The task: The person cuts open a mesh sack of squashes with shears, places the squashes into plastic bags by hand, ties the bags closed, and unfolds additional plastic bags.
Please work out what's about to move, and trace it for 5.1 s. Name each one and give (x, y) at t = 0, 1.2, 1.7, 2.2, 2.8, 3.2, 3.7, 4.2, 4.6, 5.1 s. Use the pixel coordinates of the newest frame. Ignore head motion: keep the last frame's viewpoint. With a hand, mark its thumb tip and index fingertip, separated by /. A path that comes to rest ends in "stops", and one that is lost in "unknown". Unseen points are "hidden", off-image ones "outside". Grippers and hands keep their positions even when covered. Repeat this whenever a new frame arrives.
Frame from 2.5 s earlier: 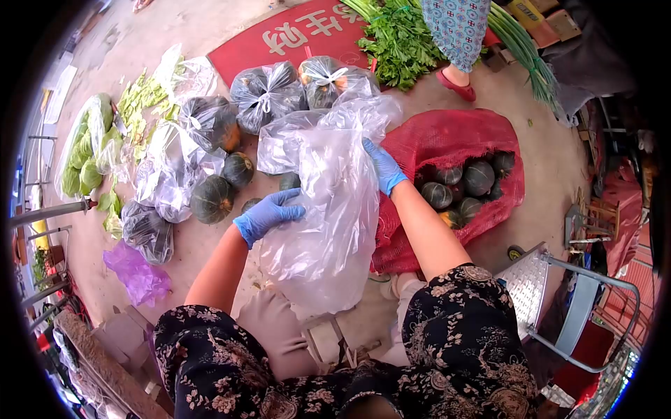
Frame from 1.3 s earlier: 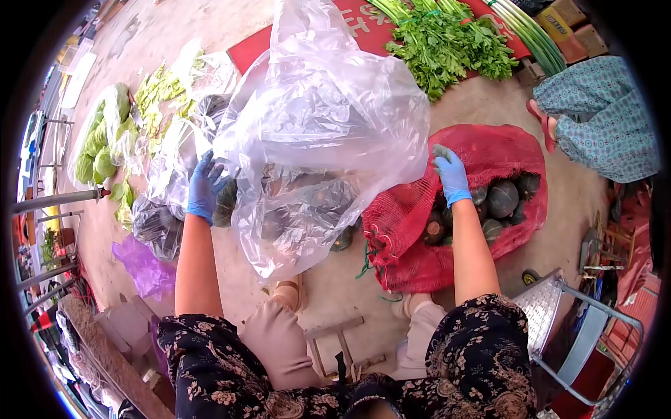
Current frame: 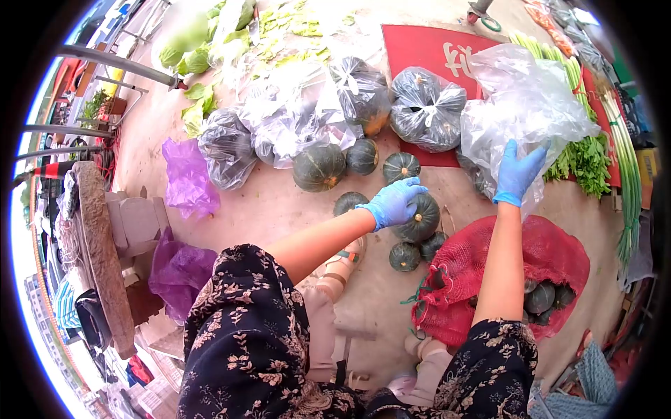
large clear plastic bag: (521, 113) (548, 117) (548, 117) (548, 117) (548, 117) (548, 117) (548, 117) (548, 117) hidden hidden
left hand: (414, 205)/(424, 190) (173, 382)/(169, 374) (205, 384)/(205, 377) (128, 361)/(120, 351) (229, 344)/(230, 337) (106, 330)/(101, 327) (89, 274)/(90, 273) (92, 273)/(91, 274) (89, 276)/(89, 276) (74, 269)/(73, 270)
right hand: (515, 140)/(548, 138) (135, 377)/(136, 370) (168, 372)/(179, 369) (110, 359)/(111, 344) (192, 357)/(199, 360) (128, 320)/(133, 317) (95, 250)/(95, 253) (73, 273)/(72, 270) (82, 261)/(82, 256) (81, 261)/(81, 257)

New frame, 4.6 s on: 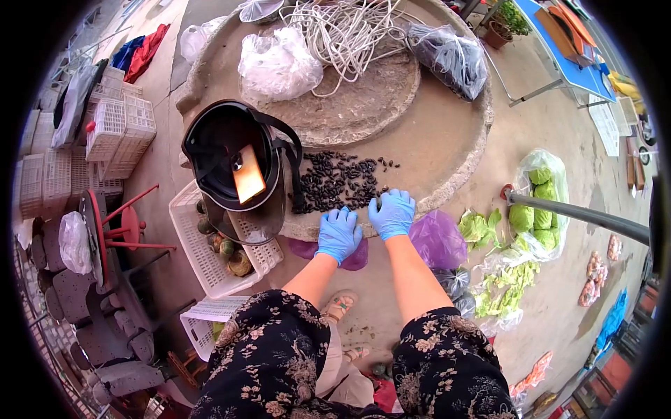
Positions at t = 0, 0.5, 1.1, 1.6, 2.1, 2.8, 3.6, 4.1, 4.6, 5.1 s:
crumpled whitish plastic bag: (279, 64) (274, 59) (264, 38) (291, 94) (291, 94) (291, 94) (291, 94) (291, 94) (291, 94) hidden
left hand: (358, 228)/(353, 216) (329, 90)/(321, 74) (226, 55)/(220, 48) (296, 268)/(305, 254) (240, 394)/(242, 381) (218, 414)/(217, 404) (164, 357)/(168, 349) (154, 333)/(157, 326) (135, 352)/(134, 345) (112, 338)/(112, 332)
right hand: (377, 201)/(385, 203) (375, 197)/(382, 199) (372, 198)/(382, 198) (369, 203)/(379, 201) (241, 375)/(246, 374) (207, 374)/(214, 381) (176, 312)/(179, 320) (159, 296)/(163, 303) (122, 318)/(127, 325) (94, 302)/(98, 305)

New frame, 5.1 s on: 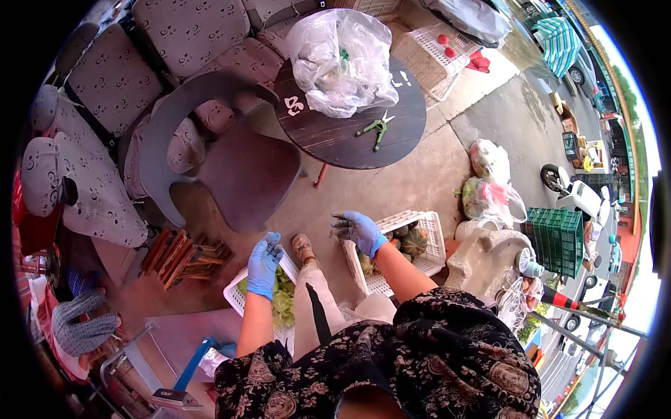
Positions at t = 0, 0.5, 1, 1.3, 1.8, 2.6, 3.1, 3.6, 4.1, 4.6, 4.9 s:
bundle of translucent plastic bags: (341, 61) (341, 61) (341, 57) (345, 75) (348, 78) (357, 86) (354, 81) (358, 85) (353, 69) (368, 74) (368, 74)
large clear plastic bag with green print: hidden hidden hidden hidden hidden (379, 65) (373, 52) (381, 43) (424, 62) (454, 118) (445, 131)
left hand: (264, 243)/(269, 234) (289, 139)/(271, 126) (336, 42)/(323, 11) (301, 28)/(302, 29) (312, 32)/(310, 31) (309, 35)/(296, 31) (330, 28)/(326, 29) (292, 10)/(306, 18) (376, 29)/(380, 28) (360, 17)/(356, 13) (378, 27)/(374, 25)
right hand: (345, 212)/(334, 215) (354, 91)/(363, 82) (340, 58)/(348, 39) (361, 75)/(361, 73) (333, 42)/(336, 32) (409, 69)/(399, 63) (419, 57)/(414, 59) (453, 71)/(442, 66) (442, 71)/(475, 67) (490, 188)/(487, 178) (480, 218)/(477, 209)

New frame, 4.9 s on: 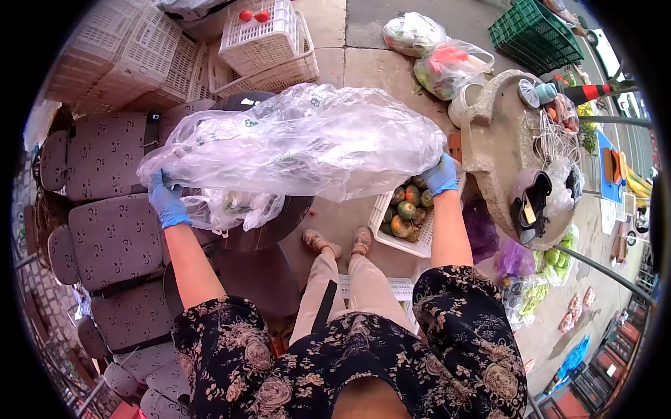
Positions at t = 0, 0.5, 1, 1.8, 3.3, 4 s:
large clear plastic bag with green print: (299, 145) (305, 186) (316, 202) (409, 171) (470, 226) (441, 225)
left hand: (158, 171)/(157, 166) (245, 182)/(237, 153) (240, 157)/(250, 164) (335, 145)/(331, 135) (476, 279)/(502, 261) (424, 138)/(422, 137)
right hand: (435, 146)/(425, 138) (361, 161)/(389, 165) (396, 188)/(391, 190) (473, 189)/(468, 186) (448, 251)/(459, 236) (499, 266)/(493, 263)

